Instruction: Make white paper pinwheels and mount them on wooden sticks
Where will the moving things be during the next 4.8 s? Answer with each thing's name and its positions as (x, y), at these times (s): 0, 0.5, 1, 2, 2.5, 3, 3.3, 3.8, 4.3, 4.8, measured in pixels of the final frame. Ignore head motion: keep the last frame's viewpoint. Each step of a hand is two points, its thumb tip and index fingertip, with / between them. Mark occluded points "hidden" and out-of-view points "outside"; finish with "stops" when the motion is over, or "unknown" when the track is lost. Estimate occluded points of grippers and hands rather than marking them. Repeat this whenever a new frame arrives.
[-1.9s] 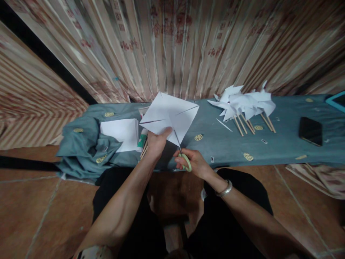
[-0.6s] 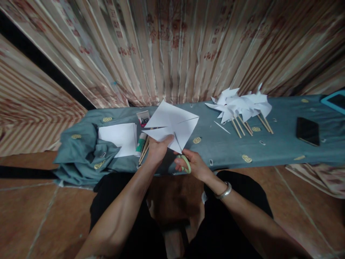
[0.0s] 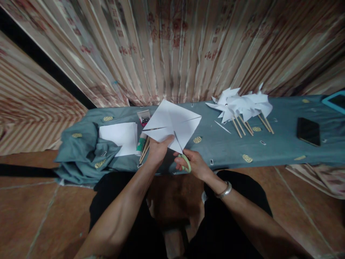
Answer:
white paper square with diagonal cuts: (172, 126) (173, 126) (174, 127) (170, 127) (183, 132) (180, 136) (181, 136) (177, 137) stops
scissors with light green handles: (182, 154) (183, 154) (183, 153) (190, 161) (219, 143) (215, 143) (212, 141) (217, 144) stops
left hand: (174, 136)/(169, 129) (174, 137)/(169, 133) (174, 138)/(170, 135) (174, 135)/(167, 127) (188, 142)/(183, 138) (169, 143)/(164, 131) (178, 147)/(180, 136) (182, 154)/(180, 142) (163, 147)/(163, 137) (140, 148)/(138, 140)
right hand: (173, 161)/(174, 158) (173, 160)/(174, 159) (173, 159)/(175, 160) (184, 172)/(186, 168) (217, 149)/(222, 141) (218, 147)/(221, 143) (214, 142)/(211, 135) (184, 143)/(182, 134) (183, 139)/(182, 134) (182, 137)/(182, 130)

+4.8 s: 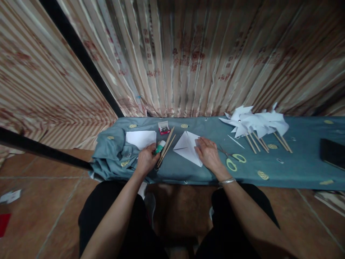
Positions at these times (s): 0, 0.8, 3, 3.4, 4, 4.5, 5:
green and white glue stick: (160, 148) (192, 160) hidden (200, 137) (197, 138) (197, 141) (199, 142)
white glue stick cap: hidden (187, 151) (162, 143) stops
left hand: (159, 153)/(158, 146) (188, 151)/(185, 144) (199, 165)/(199, 152) stops
right hand: (198, 147)/(198, 140) (192, 158)/(185, 158) unknown

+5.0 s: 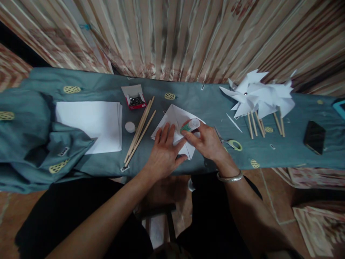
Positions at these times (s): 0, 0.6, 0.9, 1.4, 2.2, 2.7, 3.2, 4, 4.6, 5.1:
green and white glue stick: (189, 126) (192, 125) (192, 123) (191, 121) (187, 122) (188, 125) (224, 112) (203, 131) (187, 140) (184, 142)
white glue stick cap: (130, 127) (130, 127) (130, 127) (130, 127) (130, 127) (130, 127) (130, 127) (129, 124) (161, 136) (161, 138)
left hand: (184, 157)/(186, 138) (185, 157)/(186, 138) (185, 157)/(187, 138) (185, 158)/(186, 139) (185, 157)/(186, 140) (185, 157)/(186, 139) (184, 157)/(187, 138) (136, 128)/(136, 119) (168, 144)/(162, 129) (166, 145)/(161, 130)
right hand: (182, 132)/(184, 130) (185, 131)/(186, 129) (185, 129)/(186, 127) (183, 127)/(185, 125) (179, 127)/(182, 127) (181, 131)/(184, 129) (222, 111)/(216, 113) (204, 137)/(202, 128) (189, 146)/(186, 136) (185, 148)/(183, 137)

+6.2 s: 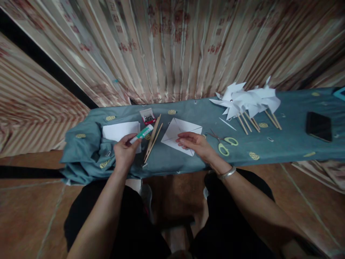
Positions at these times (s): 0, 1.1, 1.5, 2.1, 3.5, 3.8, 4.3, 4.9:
left hand: (143, 139)/(140, 136) (179, 148)/(182, 147) (179, 146)/(183, 143) (179, 146)/(182, 144) (180, 146)/(182, 143) (179, 146)/(182, 144) (172, 141)/(176, 140) (187, 153)/(187, 151)
right hand: (178, 141)/(178, 137) (194, 149)/(187, 141) (186, 141)/(186, 142) (185, 140)/(185, 139) (186, 142)/(180, 137) (192, 137)/(184, 131) (199, 133)/(197, 128) (201, 139)/(194, 135)

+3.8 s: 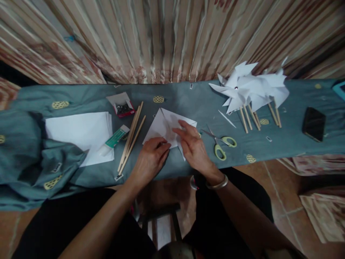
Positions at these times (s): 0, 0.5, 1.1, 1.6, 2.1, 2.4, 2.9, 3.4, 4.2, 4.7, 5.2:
white paper square with diagonal cuts: (170, 132) (171, 134) (172, 136) (172, 136) (179, 142) (180, 142) (178, 140) (179, 140) (177, 139) stops
left hand: (167, 150)/(170, 146) (157, 143)/(163, 141) (176, 160)/(177, 156) (173, 157)/(174, 155) (176, 162)/(176, 161) (177, 163)/(178, 157) (175, 160)/(180, 154) stops
right hand: (184, 139)/(173, 129) (193, 133)/(190, 125) (195, 143)/(187, 136) (199, 151)/(184, 142) (189, 158)/(185, 158) (185, 149)/(182, 150) (182, 145)/(181, 146) (184, 144)/(182, 145) (186, 148)/(172, 141) (180, 152)/(172, 144) (191, 144)/(181, 132)

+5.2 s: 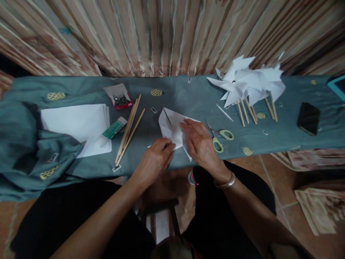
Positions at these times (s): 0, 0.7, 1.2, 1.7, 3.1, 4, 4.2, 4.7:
white paper square with diagonal cuts: (176, 129) (172, 135) (173, 134) (172, 134) (169, 132) stops
left hand: (172, 152)/(176, 148) (155, 135)/(162, 131) (174, 157)/(174, 154) (171, 150)/(172, 148) (167, 150)/(172, 146) stops
right hand: (188, 136)/(178, 125) (192, 138)/(191, 133) (189, 142)/(182, 139) (181, 143)/(178, 141) (175, 140)/(170, 139) (176, 140)/(168, 136) (177, 141)/(166, 135) (176, 142)/(164, 135)

